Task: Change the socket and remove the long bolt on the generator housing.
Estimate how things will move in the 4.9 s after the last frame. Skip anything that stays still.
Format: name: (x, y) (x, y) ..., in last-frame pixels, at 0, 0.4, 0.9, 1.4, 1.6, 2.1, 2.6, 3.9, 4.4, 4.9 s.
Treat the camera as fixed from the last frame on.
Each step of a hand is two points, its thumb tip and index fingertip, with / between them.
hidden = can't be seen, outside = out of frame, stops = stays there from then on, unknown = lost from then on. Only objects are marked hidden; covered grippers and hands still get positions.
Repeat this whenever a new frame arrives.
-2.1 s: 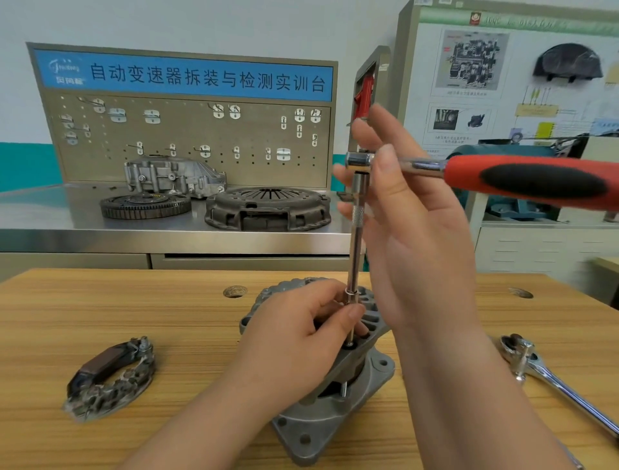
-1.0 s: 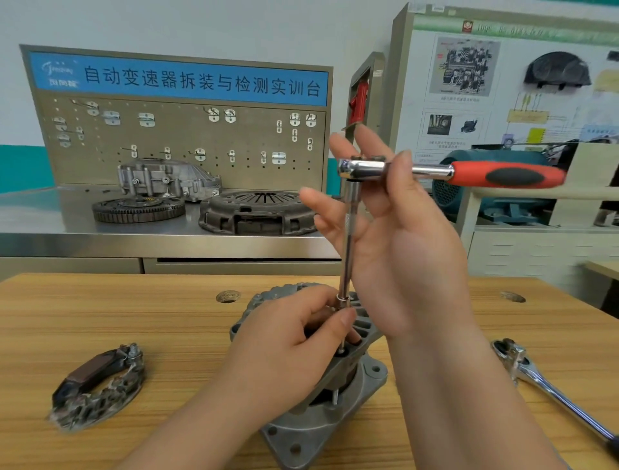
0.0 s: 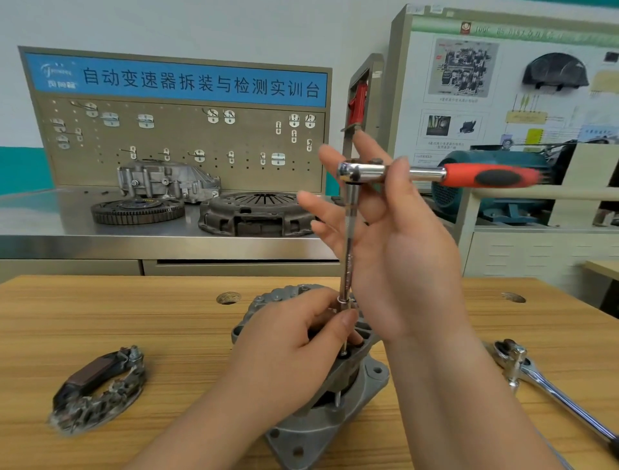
left hand: (355, 301)/(363, 317) (356, 311)/(362, 318) stops
right hand: (394, 153)/(347, 134) (369, 157)/(345, 129) (384, 151)/(355, 124) (389, 151)/(360, 126) (394, 150)/(352, 137) (388, 156)/(345, 143) (386, 153)/(350, 137) (395, 159)/(347, 147) (394, 158)/(351, 145) (389, 156)/(349, 143)

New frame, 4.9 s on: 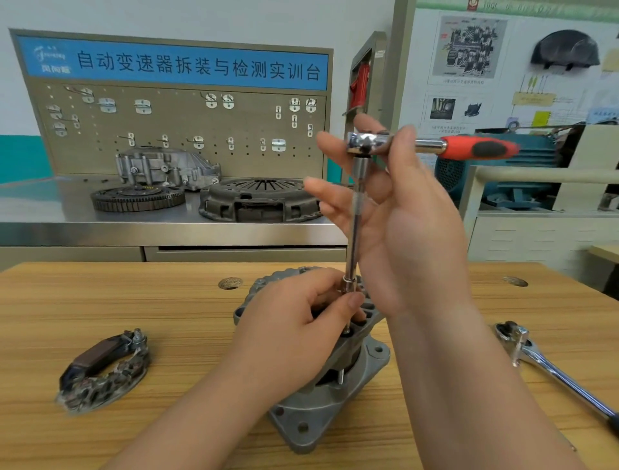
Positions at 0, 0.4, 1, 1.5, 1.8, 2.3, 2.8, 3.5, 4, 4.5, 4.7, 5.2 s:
red-handled ratchet wrench with extension and socket: (422, 145) (432, 148) (415, 142) (412, 141) (428, 148) (433, 149) (437, 148) (417, 143) (417, 147) (413, 143) (402, 148) (410, 146)
left hand: (358, 291)/(370, 293) (359, 287)/(369, 296) (359, 290)/(369, 296) (360, 288)/(365, 298) (362, 288)/(370, 296) (364, 289)/(372, 295) (361, 290)/(372, 289) (356, 291)/(367, 302) stops
right hand: (393, 128)/(351, 115) (404, 128)/(354, 116) (374, 124)/(353, 104) (379, 129)/(344, 115) (403, 126)/(350, 117) (409, 123)/(350, 114) (408, 120)/(353, 104) (384, 119)/(348, 104) (381, 119)/(347, 103) (381, 122)/(345, 107) (362, 138)/(352, 94) (372, 129)/(357, 93)

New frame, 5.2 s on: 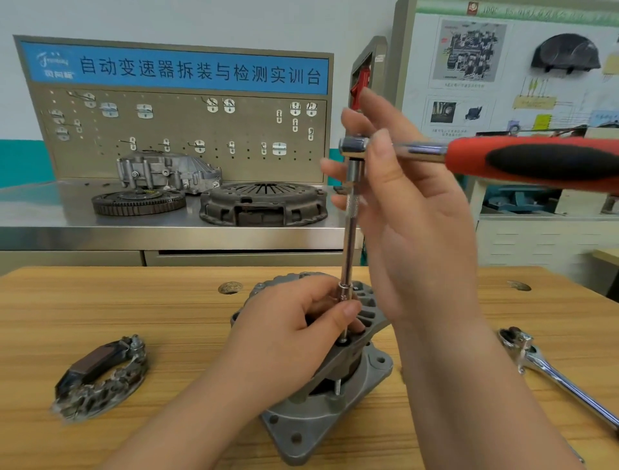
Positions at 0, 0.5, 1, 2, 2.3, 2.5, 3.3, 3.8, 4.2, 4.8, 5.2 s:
red-handled ratchet wrench with extension and socket: (411, 150) (413, 150) (415, 150) (432, 153) (407, 152) (435, 156) (394, 156) (415, 153) (403, 157) (428, 150) (406, 155)
left hand: (358, 295)/(364, 309) (355, 298)/(363, 306) (357, 299)/(362, 304) (357, 296)/(369, 294) (359, 300)/(365, 300) (357, 295)/(369, 291) (357, 301)/(363, 303) (362, 292)/(362, 301) (354, 298)/(364, 300) (359, 289)/(372, 290) (354, 295)/(360, 302)
right hand: (372, 134)/(356, 97) (377, 134)/(354, 104) (381, 132)/(353, 105) (402, 132)/(344, 123) (370, 137)/(359, 93) (410, 135)/(354, 122) (345, 140)/(348, 93) (375, 133)/(355, 92) (348, 136)/(352, 79) (398, 122)/(365, 95) (359, 140)/(354, 93)

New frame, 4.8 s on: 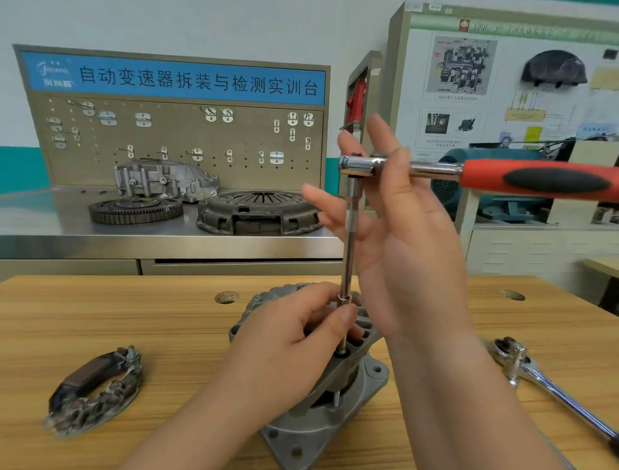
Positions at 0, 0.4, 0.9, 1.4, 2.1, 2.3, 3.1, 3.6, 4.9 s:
red-handled ratchet wrench with extension and socket: (421, 169) (400, 174) (394, 174) (413, 174) (442, 175) (434, 171) (400, 173) (405, 167) (417, 169)
left hand: (356, 301)/(368, 302) (351, 308)/(357, 314) (350, 311)/(360, 311) (355, 310)/(365, 308) (355, 303)/(369, 308) (352, 307)/(365, 319) (354, 308)/(357, 318) (357, 312)/(354, 320) (355, 294)/(364, 309)
right hand: (392, 144)/(361, 117) (355, 161)/(351, 117) (338, 185)/(318, 160) (373, 154)/(357, 122) (426, 154)/(368, 124) (422, 152)/(358, 128) (351, 157)/(342, 126) (369, 151)/(340, 122) (402, 146)/(337, 135)

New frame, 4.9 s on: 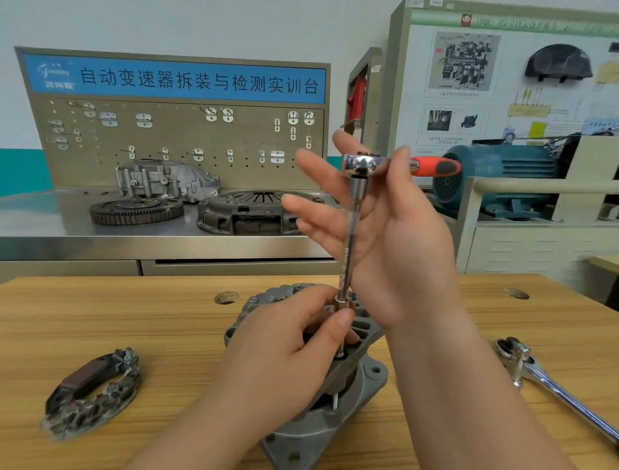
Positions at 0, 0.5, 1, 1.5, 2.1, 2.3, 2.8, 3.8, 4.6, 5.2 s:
red-handled ratchet wrench with extension and socket: (413, 166) (417, 168) (412, 167) (409, 162) (403, 170) (419, 165) (413, 163) (418, 164) (397, 169) (418, 165)
left hand: (350, 295)/(361, 310) (353, 307)/(362, 314) (352, 307)/(361, 311) (353, 309)/(359, 318) (349, 312)/(359, 310) (350, 298)/(360, 311) (354, 302)/(362, 310) (353, 311)/(364, 314) (352, 311)/(361, 310) (362, 310)/(364, 304)
right hand: (397, 142)/(331, 132) (397, 140)/(342, 123) (392, 140)/(334, 132) (390, 141)/(335, 130) (354, 158)/(346, 112) (396, 135)/(340, 118) (380, 137)/(343, 115) (392, 141)/(340, 123) (350, 154)/(342, 109) (394, 142)/(337, 122)

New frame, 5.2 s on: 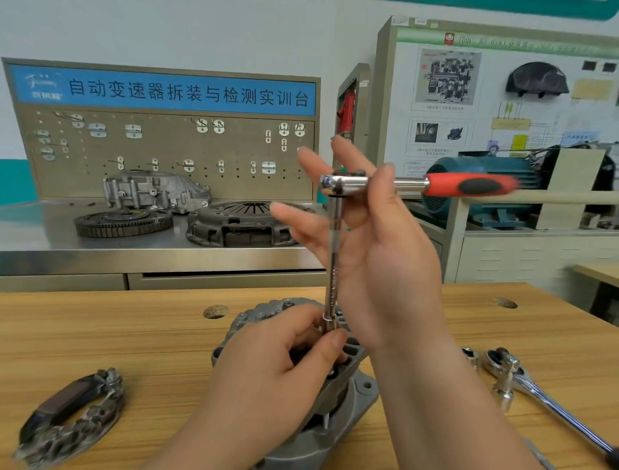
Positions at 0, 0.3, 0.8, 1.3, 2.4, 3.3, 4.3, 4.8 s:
red-handled ratchet wrench with extension and socket: (403, 184) (390, 192) (386, 188) (396, 183) (401, 185) (408, 183) (389, 177) (399, 117)
long steel housing bolt: (331, 372) (329, 371) (330, 370) (331, 373) (331, 371) (332, 374) (328, 373) (327, 359)
left hand: (351, 328)/(353, 321) (341, 333)/(349, 336) (340, 335)/(349, 336) (344, 335)/(351, 335) (344, 320)/(349, 330) (345, 318)/(357, 319) (337, 326)/(341, 339) (344, 273)/(361, 279)
right hand: (379, 163)/(324, 141) (345, 173)/(327, 130) (345, 174)/(327, 132) (355, 160)/(329, 130) (372, 161)/(319, 154) (389, 165)/(324, 155) (364, 161)/(301, 169) (365, 147)/(303, 163)

